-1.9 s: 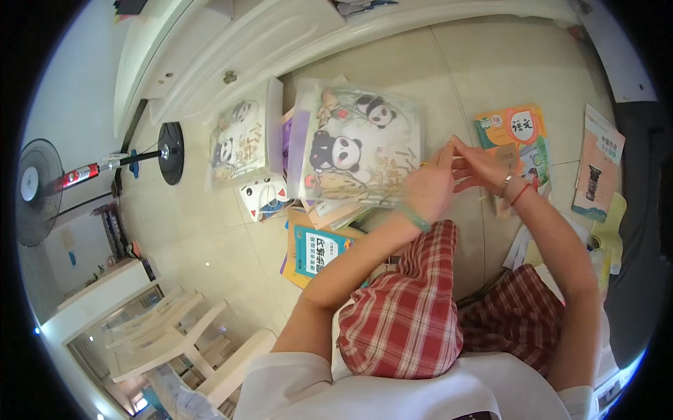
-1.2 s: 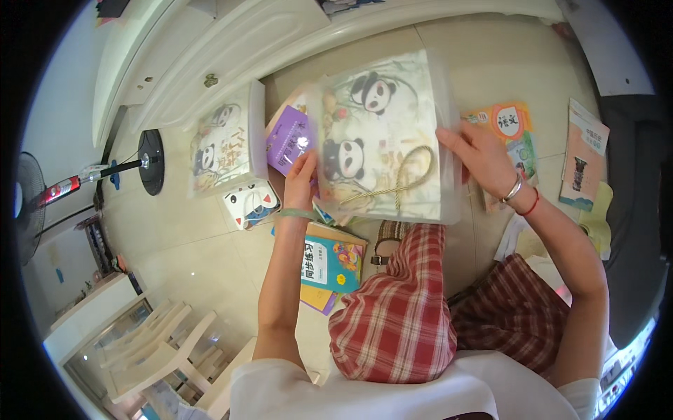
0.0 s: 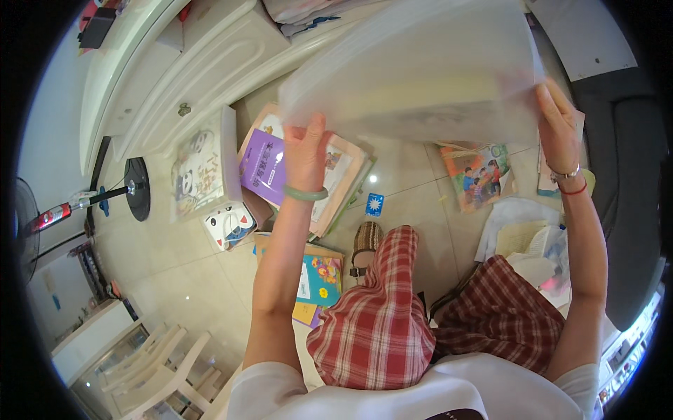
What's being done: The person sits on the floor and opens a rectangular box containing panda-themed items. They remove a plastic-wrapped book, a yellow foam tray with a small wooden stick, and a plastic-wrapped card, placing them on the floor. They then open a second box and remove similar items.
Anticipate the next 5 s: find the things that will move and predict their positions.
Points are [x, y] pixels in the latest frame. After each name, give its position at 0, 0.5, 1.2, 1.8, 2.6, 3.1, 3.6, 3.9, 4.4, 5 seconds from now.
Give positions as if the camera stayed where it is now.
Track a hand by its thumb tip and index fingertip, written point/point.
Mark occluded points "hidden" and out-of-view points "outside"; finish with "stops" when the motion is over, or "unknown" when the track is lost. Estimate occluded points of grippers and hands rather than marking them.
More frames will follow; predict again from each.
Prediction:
panda-print gift box: [421, 110] [455, 110] [460, 116] [437, 138] [469, 161] [472, 172] [468, 179] [472, 186] [460, 202] [464, 204]
frosted plastic gift bag: [412, 76] [356, 59] [296, 217] [308, 246] [344, 206] stops
white paper strip: hidden [507, 20] [393, 88] stops
left hand: [316, 113]/[305, 94] [209, 89]/[220, 79] [230, 224]/[223, 222] [237, 221]/[219, 207] [418, 175]/[408, 143] [401, 164]/[394, 151] [402, 179]/[387, 157] [432, 155]/[418, 128] [418, 160]/[414, 146] [420, 189]/[414, 189]
right hand: [542, 87]/[520, 75] [565, 53]/[532, 23] [507, 127]/[502, 89] [513, 120]/[497, 123] [523, 180]/[508, 169] [524, 194]/[520, 174] [514, 215]/[523, 183] [503, 225]/[512, 192] [482, 244]/[488, 204] [513, 197]/[497, 191]

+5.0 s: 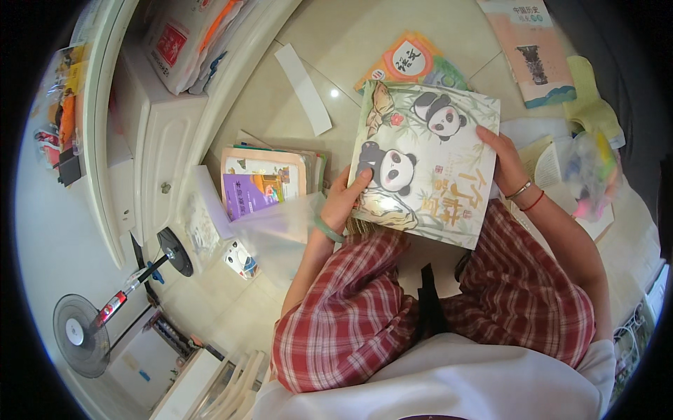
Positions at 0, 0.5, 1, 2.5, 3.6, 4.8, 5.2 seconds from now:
panda-print gift box: [424, 163] [415, 145] [414, 142] [433, 174] [413, 155] [416, 163] [413, 169]
left hand: [367, 169]/[371, 167] [353, 171]/[373, 174] [346, 170]/[366, 168] [400, 177]/[384, 127] [359, 158]/[355, 140] [378, 192]/[371, 157] [360, 198]/[358, 164]
right hand: [481, 129]/[465, 129] [475, 120]/[449, 120] [471, 117]/[447, 119] [447, 122]/[446, 104] [450, 153]/[442, 120] [454, 154]/[443, 117] [445, 170]/[437, 135]

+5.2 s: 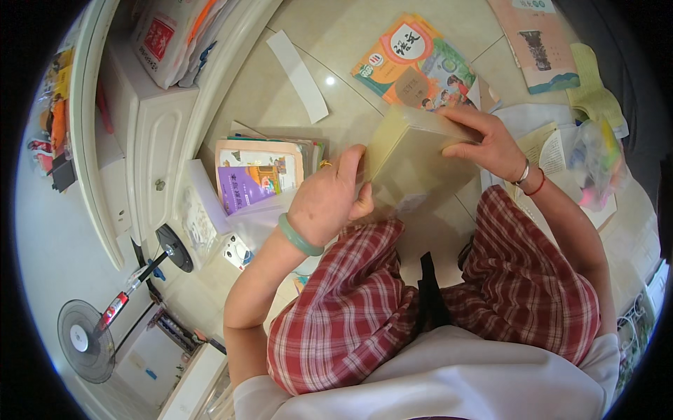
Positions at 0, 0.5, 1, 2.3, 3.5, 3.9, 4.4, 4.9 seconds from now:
panda-print gift box: [415, 155] [410, 166] [415, 180] [420, 193] [400, 147] [406, 128] [402, 154] [404, 150]
left hand: [360, 187]/[357, 151] [384, 189]/[363, 138] [420, 201]/[396, 158] [422, 214]/[408, 174] [333, 127]/[325, 107] [317, 131]/[312, 118] [312, 135]/[303, 110] [321, 140]/[309, 106]
right hand: [449, 156]/[440, 119] [436, 176]/[428, 134] [443, 176]/[442, 153] [442, 177]/[446, 166] [456, 152]/[446, 120] [489, 94]/[474, 102] [482, 107]/[463, 119] [485, 107]/[467, 118]

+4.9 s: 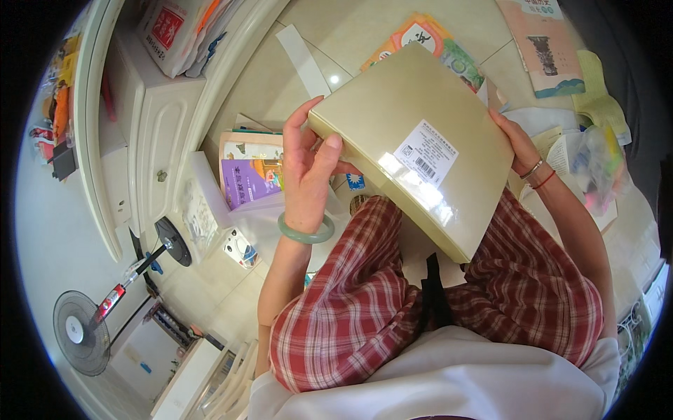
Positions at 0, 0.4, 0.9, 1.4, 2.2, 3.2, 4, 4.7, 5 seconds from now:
panda-print gift box: [413, 147] [413, 145] [416, 141] [419, 131] [419, 129] [425, 130] [427, 133] [414, 130] [418, 133]
left hand: [334, 132]/[322, 99] [333, 148]/[318, 104] [320, 129]/[322, 111] [325, 139]/[327, 114] [334, 153]/[329, 122] [332, 155]/[335, 132] [344, 149]/[339, 111] [337, 162]/[322, 124] [340, 159]/[317, 130]
right hand: [493, 109]/[475, 119] [495, 107]/[475, 116] [497, 105]/[480, 114] [498, 100]/[484, 105] [499, 100]/[486, 103] [506, 101]/[492, 101] [505, 102]/[492, 105] [493, 104]/[481, 102] [498, 106]/[487, 105]

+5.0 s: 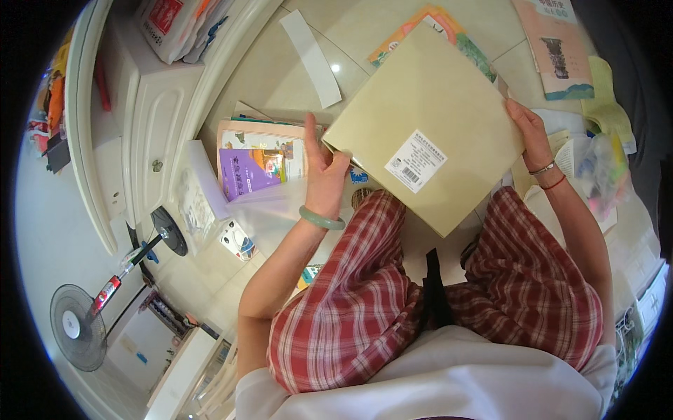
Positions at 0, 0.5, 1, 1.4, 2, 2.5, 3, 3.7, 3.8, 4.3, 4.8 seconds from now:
panda-print gift box: [426, 128] [430, 140] [408, 126] [410, 99] [423, 119] [414, 107] [420, 105] [430, 97] [426, 95] [405, 89] [460, 80]
left hand: [344, 152]/[320, 121] [378, 186]/[381, 162] [361, 176]/[358, 147] [384, 175]/[364, 130] [392, 167]/[388, 125] [369, 139]/[327, 98] [327, 123]/[323, 106] [397, 145]/[398, 132] [392, 144]/[392, 133] [373, 102]/[312, 27] [389, 120]/[409, 57]
right hand: [508, 105]/[496, 103] [506, 99]/[495, 98] [472, 108]/[474, 66] [412, 183]/[404, 106] [428, 157]/[411, 98] [429, 174]/[417, 113] [426, 180]/[413, 127] [428, 158]/[416, 130] [429, 152]/[419, 126] [421, 165]/[438, 73] [485, 105]/[497, 22]

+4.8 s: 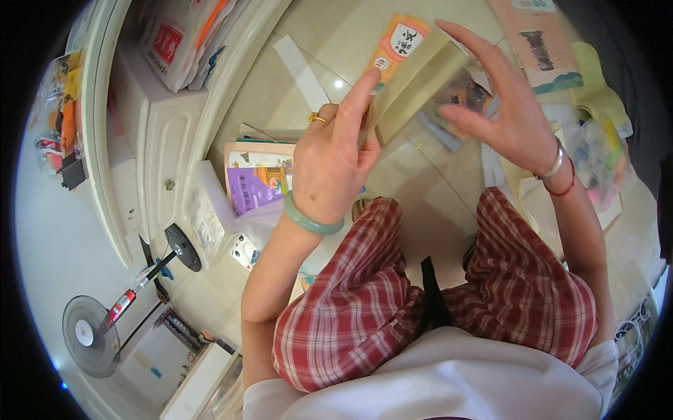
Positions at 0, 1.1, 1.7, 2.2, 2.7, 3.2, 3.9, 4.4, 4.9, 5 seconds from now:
panda-print gift box: [421, 89] [420, 136] [426, 142] [451, 162] [428, 175] [413, 177] [405, 191] [402, 171] [420, 148] [420, 150]
left hand: [365, 133]/[372, 76] [407, 142]/[379, 107] [426, 164]/[387, 96] [424, 146]/[403, 110] [382, 155]/[379, 150] [359, 165]/[360, 156] [349, 179]/[341, 154] [341, 184]/[331, 160] [395, 186]/[372, 124] [394, 183]/[369, 122]
right hand: [448, 108]/[445, 28] [447, 159]/[440, 114] [419, 150]/[401, 106] [428, 126]/[440, 122] [439, 161]/[423, 147] [423, 178]/[407, 162] [441, 210]/[427, 196] [441, 215]/[433, 199] [417, 194]/[403, 150] [421, 194]/[407, 152]

